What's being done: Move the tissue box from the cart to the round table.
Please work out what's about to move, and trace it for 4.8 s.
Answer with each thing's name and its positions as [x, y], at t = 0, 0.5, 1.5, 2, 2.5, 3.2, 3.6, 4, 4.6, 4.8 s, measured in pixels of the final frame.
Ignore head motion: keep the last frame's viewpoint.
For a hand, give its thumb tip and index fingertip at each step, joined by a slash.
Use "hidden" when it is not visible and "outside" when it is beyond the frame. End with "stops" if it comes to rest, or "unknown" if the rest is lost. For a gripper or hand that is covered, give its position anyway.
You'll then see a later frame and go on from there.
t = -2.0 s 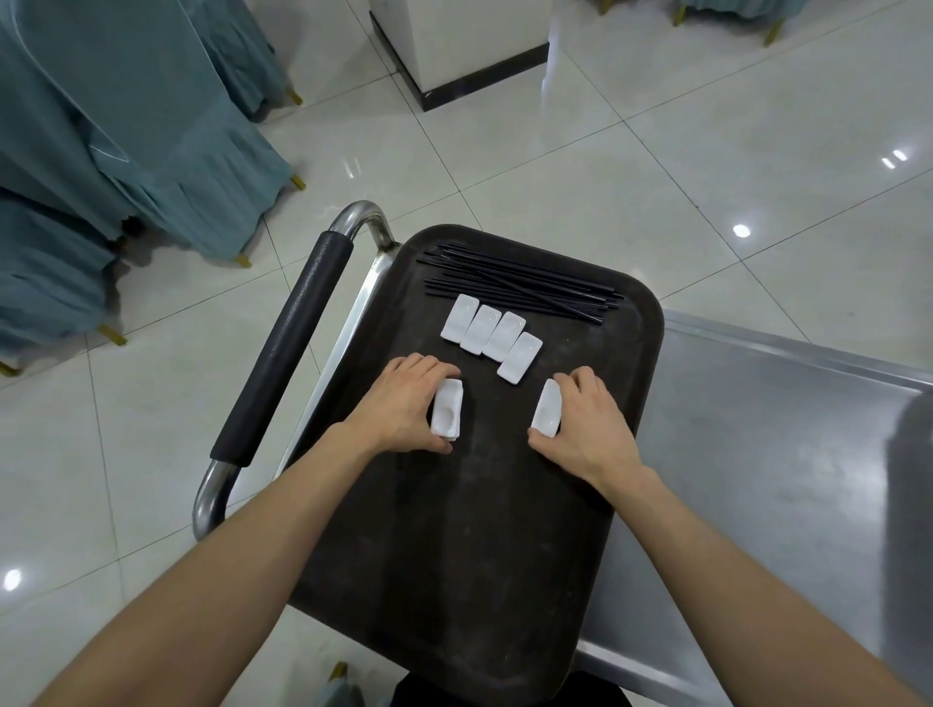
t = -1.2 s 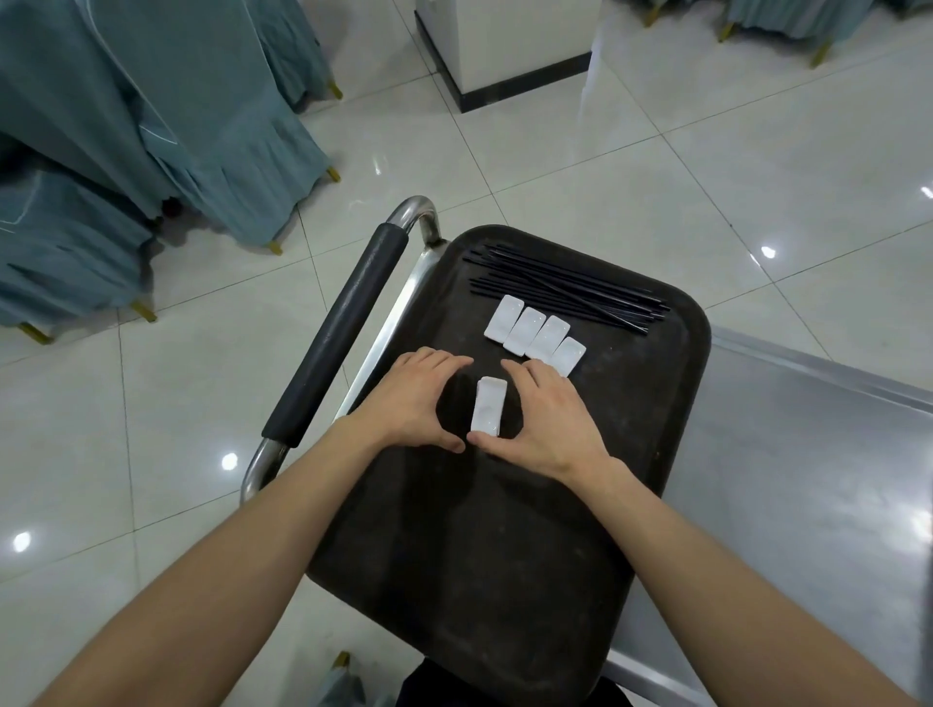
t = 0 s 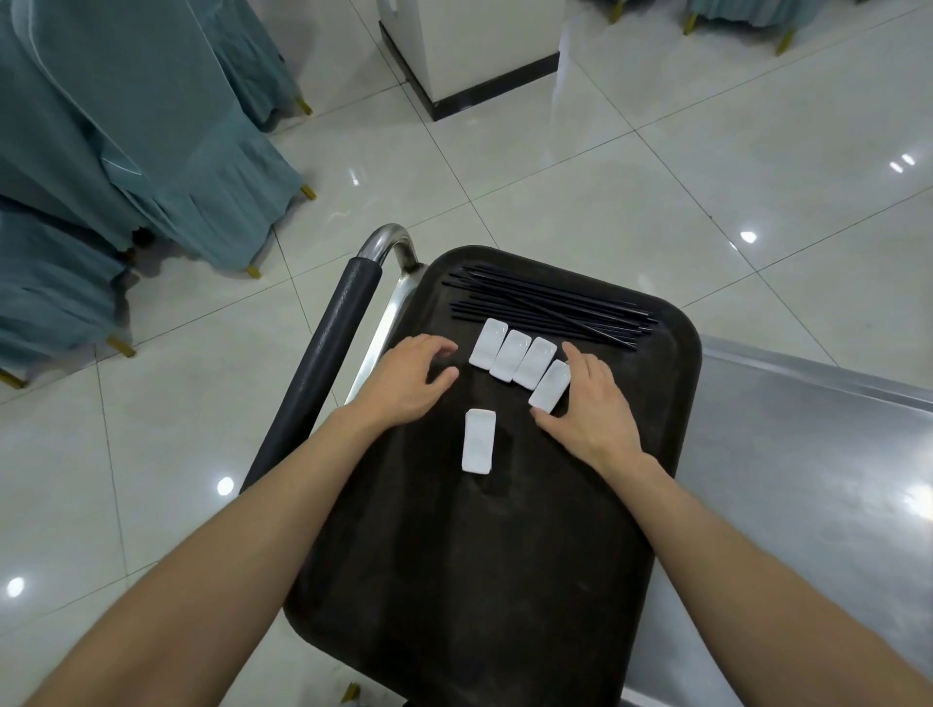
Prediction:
stack of white rectangular chopstick rests: [550, 386] [535, 358] [506, 349] [508, 344] [516, 347] [503, 350] [501, 353] [535, 387] [550, 434] [549, 434]
left hand: [455, 369]/[454, 346] [477, 373]/[482, 317] [466, 370]/[472, 312] [490, 364]/[503, 309] [507, 380]/[525, 317] [447, 423]/[463, 353] [454, 469]/[462, 378] [487, 487]/[503, 388] [482, 474]/[496, 402] [484, 475]/[493, 398]
right hand: [533, 408]/[571, 344] [521, 385]/[553, 328] [491, 375]/[517, 319] [502, 383]/[542, 313] [513, 392]/[553, 321] [485, 384]/[516, 326] [491, 382]/[516, 330] [521, 419]/[540, 357] [539, 462]/[546, 395] [539, 464]/[546, 393]

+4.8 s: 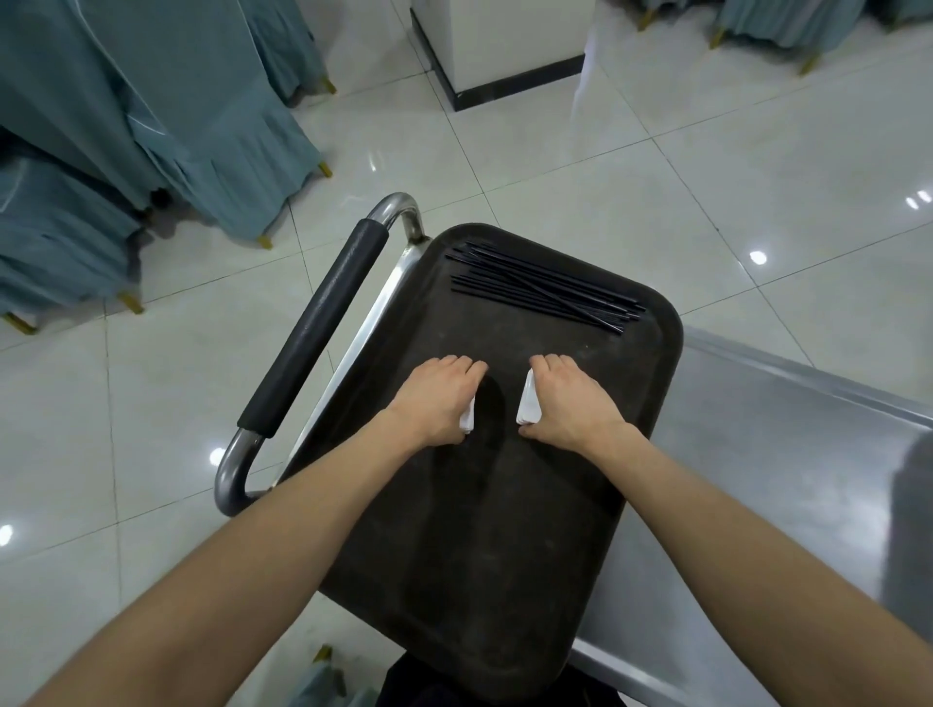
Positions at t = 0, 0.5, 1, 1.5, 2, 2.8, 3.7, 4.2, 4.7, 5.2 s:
stack of white rectangular chopstick rests: [468, 415] [456, 422] [376, 525] outside outside hidden hidden hidden outside hidden
stack of white rectangular chopstick rests: [529, 399] [529, 411] [450, 472] outside outside outside hidden hidden hidden hidden
left hand: [466, 437]/[482, 366] [463, 449]/[465, 374] [410, 557]/[365, 468] outside outside unknown
right hand: [518, 431]/[532, 366] [520, 444]/[529, 385] [454, 519]/[438, 440] outside outside outside unknown

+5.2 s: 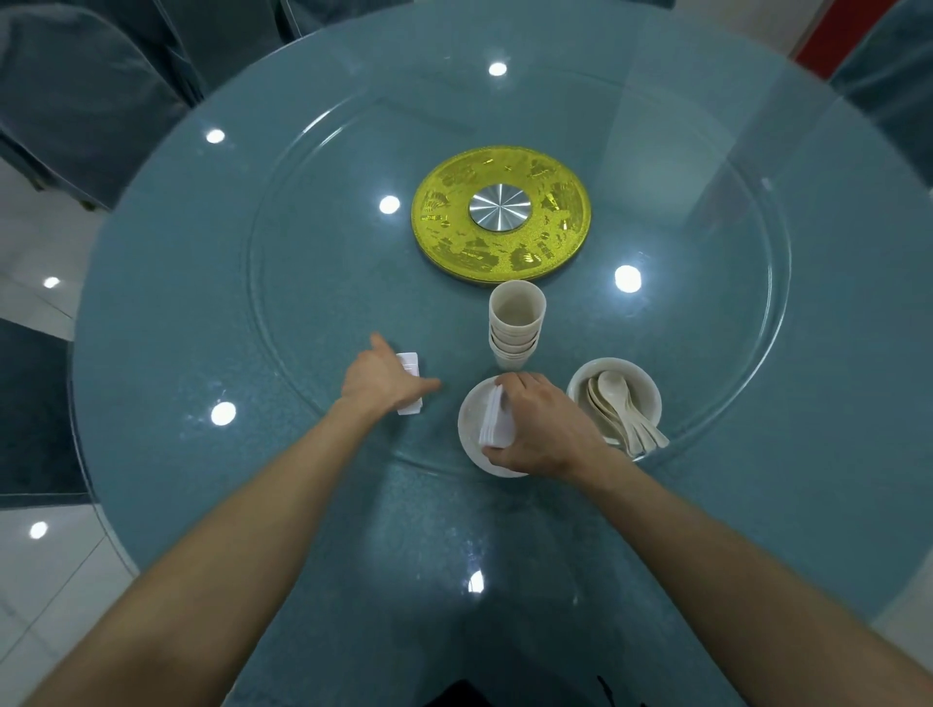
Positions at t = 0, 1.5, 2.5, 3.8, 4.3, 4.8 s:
stack of white rectangular chopstick rests: [410, 382] [439, 371] [442, 367] [431, 362] stops
stack of white rectangular chopstick rests: [496, 418] [513, 419] [505, 422] [399, 432] stops
left hand: [443, 382]/[383, 352] [425, 380]/[431, 343] [465, 389]/[448, 359] [348, 450]/[322, 379] [357, 451]/[333, 377] [364, 451]/[342, 377]
right hand: [484, 445]/[498, 389] [501, 448]/[516, 389] [494, 451]/[507, 383] [418, 448]/[400, 420] [422, 449]/[393, 417] [433, 458]/[392, 408]

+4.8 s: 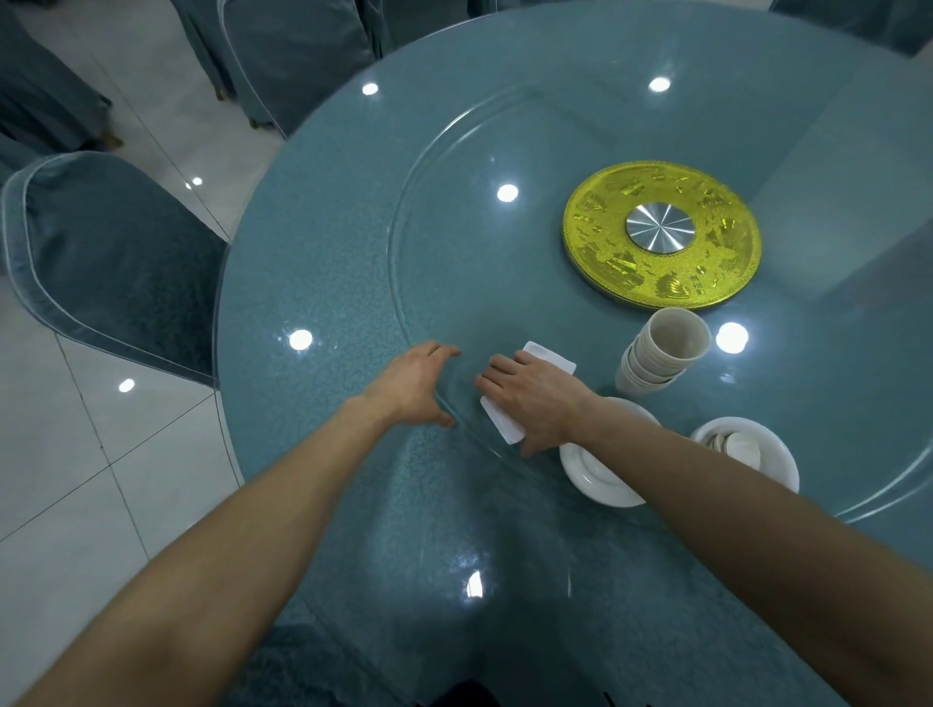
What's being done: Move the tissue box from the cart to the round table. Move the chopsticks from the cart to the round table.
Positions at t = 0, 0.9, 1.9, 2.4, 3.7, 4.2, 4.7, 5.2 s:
left hand: [459, 425]/[457, 348] [482, 426]/[503, 398] [489, 438]/[495, 400] [498, 444]/[506, 362] outside unknown
right hand: [526, 457]/[498, 395] [536, 462]/[552, 369] [552, 465]/[582, 374] [577, 523]/[625, 423] outside unknown

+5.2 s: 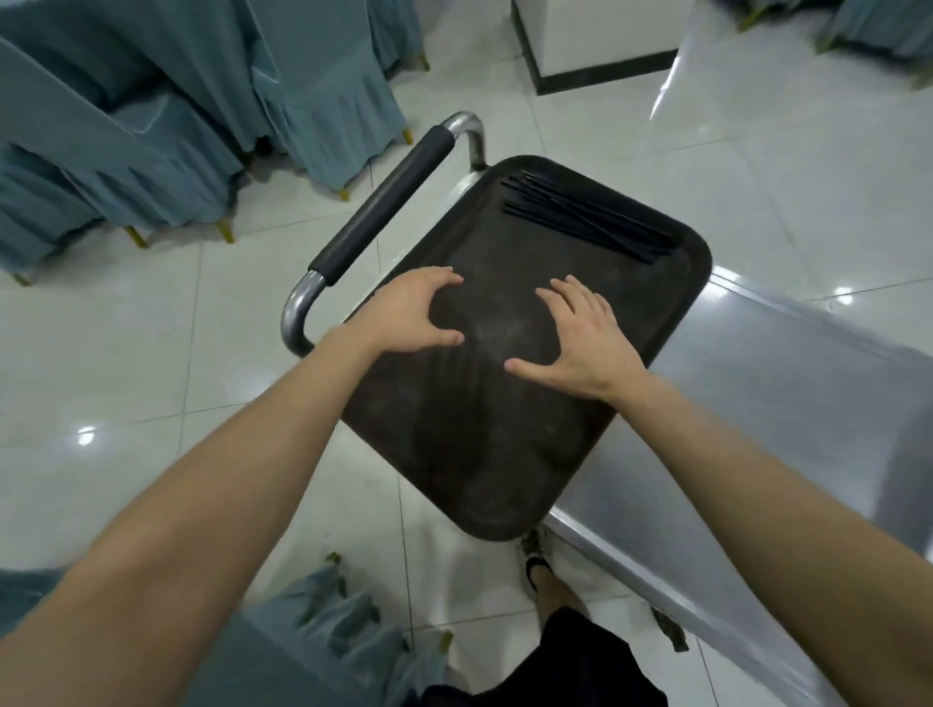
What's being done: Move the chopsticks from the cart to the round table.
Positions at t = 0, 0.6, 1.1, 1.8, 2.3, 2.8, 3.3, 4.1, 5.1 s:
bundle of black chopsticks: [589, 217] [589, 217] [582, 223] [581, 231] [576, 242] [568, 250] [554, 259] [446, 317] outside
left hand: [463, 343]/[459, 278] [554, 245]/[590, 194] [556, 243]/[566, 203] [553, 245]/[560, 215] [553, 248]/[561, 223] [548, 255]/[552, 236] [540, 268]/[532, 259] [351, 316]/[364, 317] outside
right hand: [506, 360]/[543, 286] [597, 262]/[626, 218] [590, 251]/[615, 234] [586, 248]/[613, 229] [579, 256]/[604, 239] [577, 262]/[595, 251] [569, 267]/[574, 257] [451, 322]/[461, 310] [78, 665]/[43, 622]

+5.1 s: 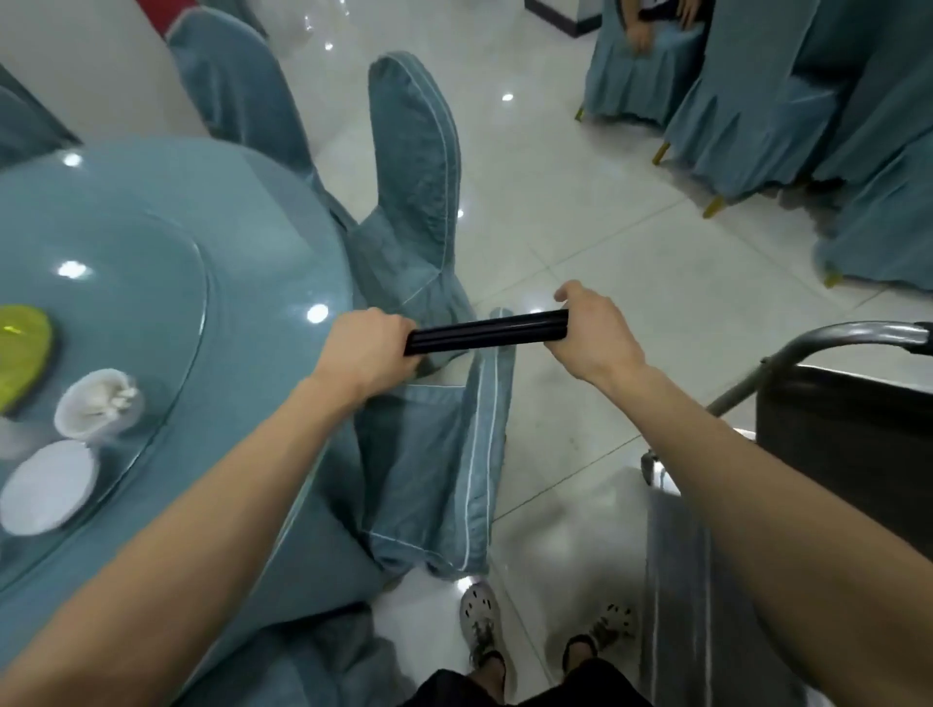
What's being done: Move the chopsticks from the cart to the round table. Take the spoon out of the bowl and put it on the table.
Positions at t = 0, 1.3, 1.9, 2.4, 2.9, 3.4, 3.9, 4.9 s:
bundle of black chopsticks: [466, 335] [67, 487] [61, 360] [109, 349] [117, 353] [118, 359] [123, 364] [108, 388]
white bowl with spoons: [99, 404] [99, 404] [99, 404] [99, 404] [103, 394] [74, 392] [64, 395] [36, 401]
left hand: [415, 346]/[403, 349] [16, 523]/outside outside [105, 444]/[60, 395] [127, 417]/[96, 369] [107, 415]/[68, 379] [88, 436]/[53, 370] [41, 444]/[41, 400]
right hand: [552, 337]/[563, 302] [155, 445]/[166, 440] [149, 372]/[158, 376] [169, 364]/[186, 363] [176, 364]/[190, 365] [170, 377]/[181, 379] [148, 394]/[164, 405] [113, 430]/[143, 433]

